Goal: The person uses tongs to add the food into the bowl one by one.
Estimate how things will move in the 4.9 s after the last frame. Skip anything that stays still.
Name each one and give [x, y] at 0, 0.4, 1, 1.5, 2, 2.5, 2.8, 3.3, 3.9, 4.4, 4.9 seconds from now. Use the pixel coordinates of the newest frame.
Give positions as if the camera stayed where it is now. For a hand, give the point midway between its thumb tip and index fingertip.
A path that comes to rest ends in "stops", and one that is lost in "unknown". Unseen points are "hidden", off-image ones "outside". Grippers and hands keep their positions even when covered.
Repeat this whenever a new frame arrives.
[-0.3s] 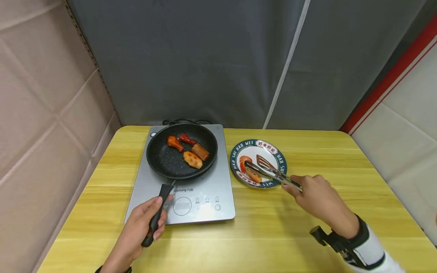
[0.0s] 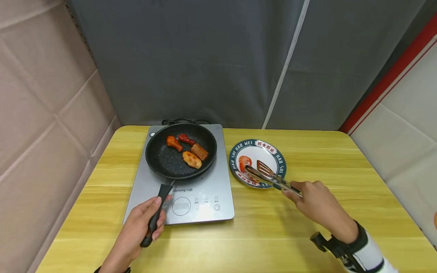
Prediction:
metal tongs: [274, 180] [274, 179] [275, 178] [275, 177] [268, 163] [226, 155] [203, 155] [185, 159] stops
golden chicken wing: [253, 177] [253, 177] [258, 170] [257, 168] [243, 148] [197, 143] [178, 147] [161, 152] [165, 157] stops
right hand: [286, 192] [287, 191] [289, 189] [291, 187] [283, 173] [241, 166] [217, 165] [200, 170] [199, 169] [202, 170] [201, 173]

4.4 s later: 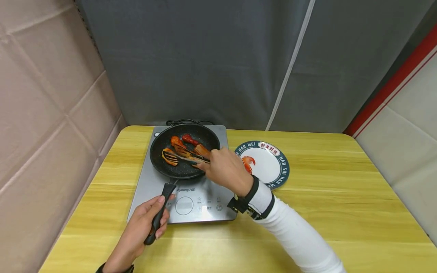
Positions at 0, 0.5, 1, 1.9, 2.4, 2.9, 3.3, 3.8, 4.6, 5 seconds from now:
metal tongs: [192, 158] [191, 160] [210, 155] [266, 173] [266, 175] [266, 174] [268, 169] [260, 161] [209, 170] [204, 171]
orange shrimp: [248, 162] [248, 162] [248, 162] [248, 162] [248, 162] [247, 161] [248, 154] [234, 143] [186, 159] [181, 163]
right hand: [205, 170] [204, 173] [217, 163] [275, 182] [274, 184] [277, 185] [280, 179] [270, 171] [223, 181] [218, 183]

